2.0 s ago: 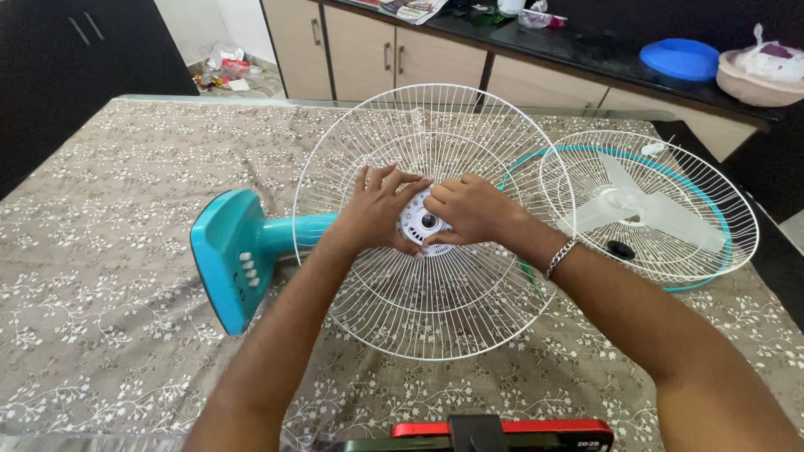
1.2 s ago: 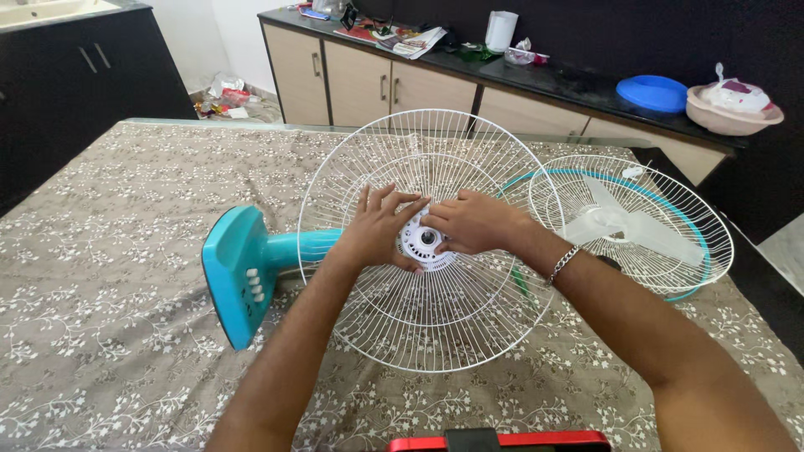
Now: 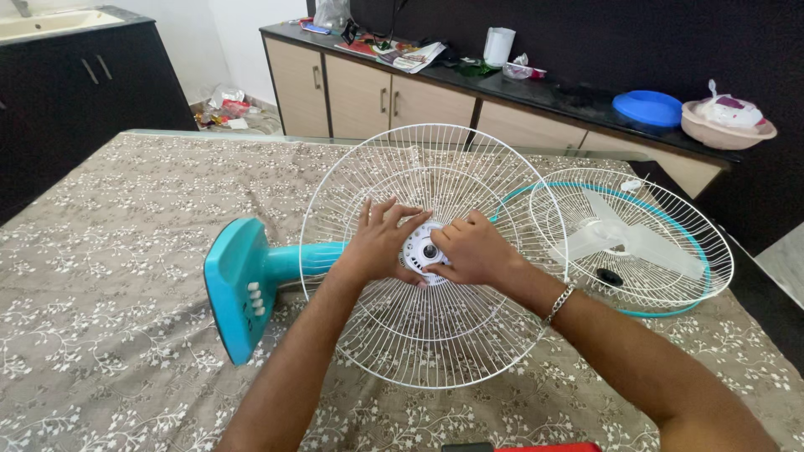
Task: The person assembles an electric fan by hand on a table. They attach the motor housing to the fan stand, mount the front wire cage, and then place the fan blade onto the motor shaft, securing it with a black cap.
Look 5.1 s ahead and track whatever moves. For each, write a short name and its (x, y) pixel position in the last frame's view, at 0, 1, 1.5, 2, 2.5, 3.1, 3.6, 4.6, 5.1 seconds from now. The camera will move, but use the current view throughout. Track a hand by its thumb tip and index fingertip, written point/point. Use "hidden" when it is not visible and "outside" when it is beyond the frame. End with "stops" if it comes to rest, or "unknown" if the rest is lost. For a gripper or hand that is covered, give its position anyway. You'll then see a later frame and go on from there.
white plastic lock nut: (430, 251) (433, 254) (433, 257) (431, 261) (433, 265) (429, 263) (423, 265) (432, 272) (432, 272)
left hand: (420, 296)/(429, 213) (421, 297)/(429, 213) (420, 299)/(430, 214) (421, 297)/(429, 213) (422, 296)/(425, 213) (423, 300)/(423, 213) (424, 297)/(424, 211) (417, 309)/(426, 228) (324, 230)/(307, 217)
right hand: (427, 272)/(445, 245) (443, 272)/(427, 235) (425, 276)/(442, 243) (415, 275)/(443, 246) (415, 271)/(448, 254) (448, 267)/(423, 235) (441, 268)/(428, 234) (548, 259)/(553, 259) (553, 307)/(543, 306)

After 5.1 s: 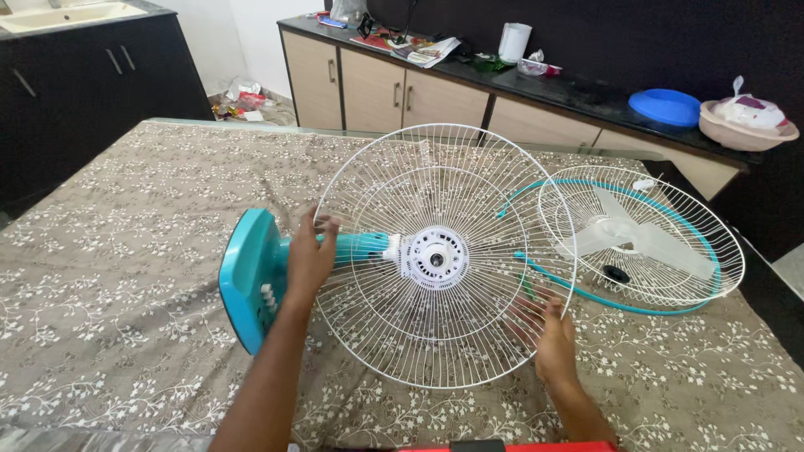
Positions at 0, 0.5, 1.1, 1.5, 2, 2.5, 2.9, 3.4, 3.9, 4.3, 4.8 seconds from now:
white wire rear fan cage: (442, 256) (442, 211) (441, 230) stops
teal fan stand with motor: (284, 257) (286, 250) (294, 249) (301, 248) (300, 249) (300, 249) (300, 249) (287, 253) (296, 246) stops
white plastic lock nut: (437, 260) (437, 260) (437, 260) (437, 260) (440, 239) (439, 232) (439, 233) (439, 233) (436, 227) stops
left hand: (334, 218)/(317, 206) (314, 199)/(324, 193) (332, 199)/(334, 209) (421, 255)/(408, 204) (438, 270)/(435, 200) (430, 274)/(440, 201) (377, 211)/(358, 189) (327, 205)/(329, 208) (439, 251)/(443, 208) (442, 249)/(445, 214) (439, 250)/(446, 215)
right hand: (559, 300)/(549, 300) (565, 238)/(542, 234) (553, 255)/(540, 256) (486, 258)/(493, 242) (452, 252)/(446, 222) (442, 251)/(446, 217) (482, 243)/(517, 203) (545, 263)/(528, 262) (553, 262)/(549, 261) (542, 268)/(524, 256) (538, 274)/(520, 256)

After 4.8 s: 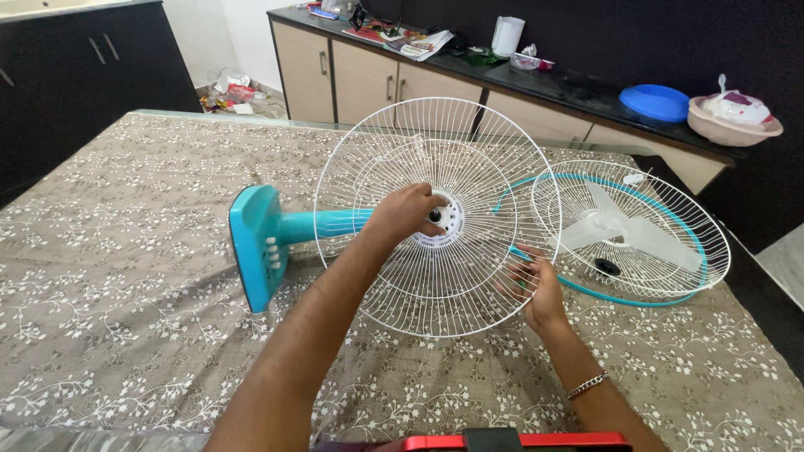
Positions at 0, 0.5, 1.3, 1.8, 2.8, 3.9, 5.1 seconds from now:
left hand: (440, 240)/(446, 205) (455, 228)/(432, 206) (453, 225)/(443, 205) (451, 218)/(434, 206) (447, 243)/(447, 216) (437, 245)/(443, 213) (448, 234)/(438, 209)

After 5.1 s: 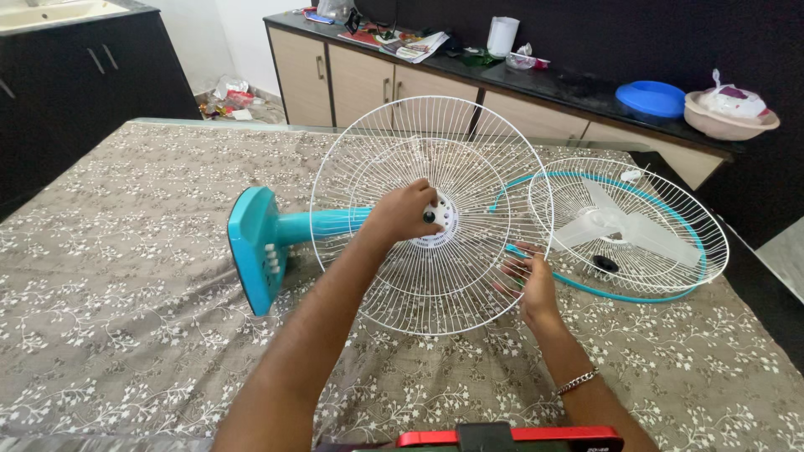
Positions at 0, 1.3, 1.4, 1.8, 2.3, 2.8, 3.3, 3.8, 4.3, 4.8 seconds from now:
left hand: (442, 232)/(431, 208) (442, 210)/(437, 193) (448, 217)/(448, 207) (431, 241)/(435, 211) (432, 251)/(449, 218) (446, 214)/(422, 206) (443, 231)/(433, 210) (433, 232)/(438, 221) (435, 226)/(430, 221) (441, 231)/(438, 221)
right hand: (531, 259)/(516, 246) (530, 258)/(515, 247) (530, 260)/(515, 247) (531, 260)/(516, 247) (530, 259)/(515, 248) (532, 257)/(515, 249) (530, 260)/(514, 249) (531, 255)/(515, 245) (535, 260)/(514, 257) (546, 267)/(523, 268)

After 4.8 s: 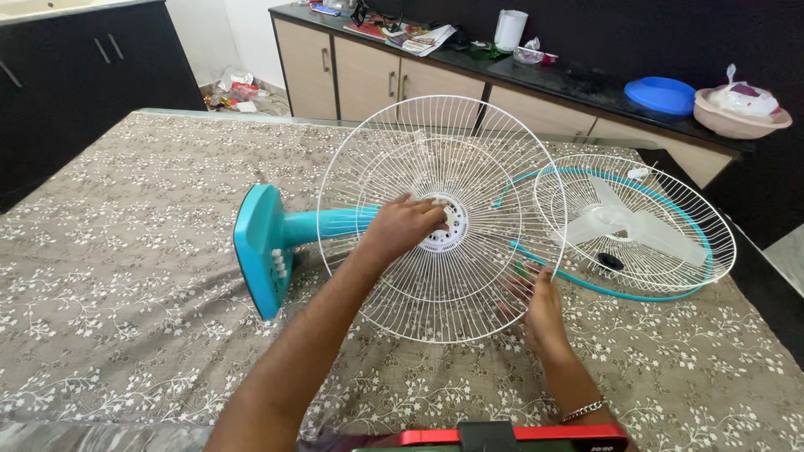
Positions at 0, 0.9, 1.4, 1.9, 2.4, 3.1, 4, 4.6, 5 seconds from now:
left hand: (446, 228)/(443, 218) (454, 226)/(447, 213) (452, 253)/(452, 212) (451, 225)/(449, 211) (451, 227)/(453, 200) (447, 242)/(447, 183) (437, 253)/(452, 167) (439, 256)/(450, 169) (438, 258)/(444, 170)
right hand: (552, 267)/(528, 266) (556, 264)/(555, 252) (556, 262)/(557, 243) (546, 263)/(566, 244) (494, 268)/(507, 242) (447, 235)/(456, 208) (452, 230)/(436, 208) (439, 233)/(431, 203) (432, 235)/(449, 204)

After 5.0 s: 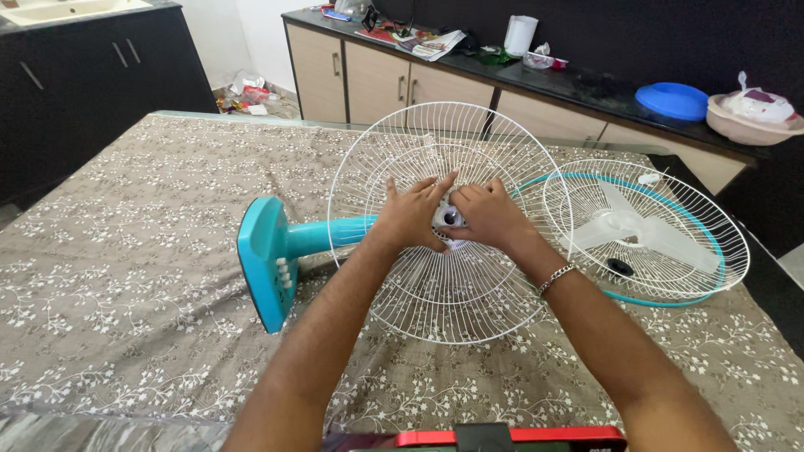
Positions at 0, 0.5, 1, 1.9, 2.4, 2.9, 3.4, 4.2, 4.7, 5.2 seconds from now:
right hand: (441, 236)/(458, 206) (455, 240)/(446, 209) (438, 234)/(460, 209) (440, 235)/(454, 203) (441, 236)/(465, 212) (439, 237)/(463, 214) (463, 236)/(446, 208) (436, 234)/(465, 215) (462, 237)/(456, 203) (434, 230)/(462, 229)

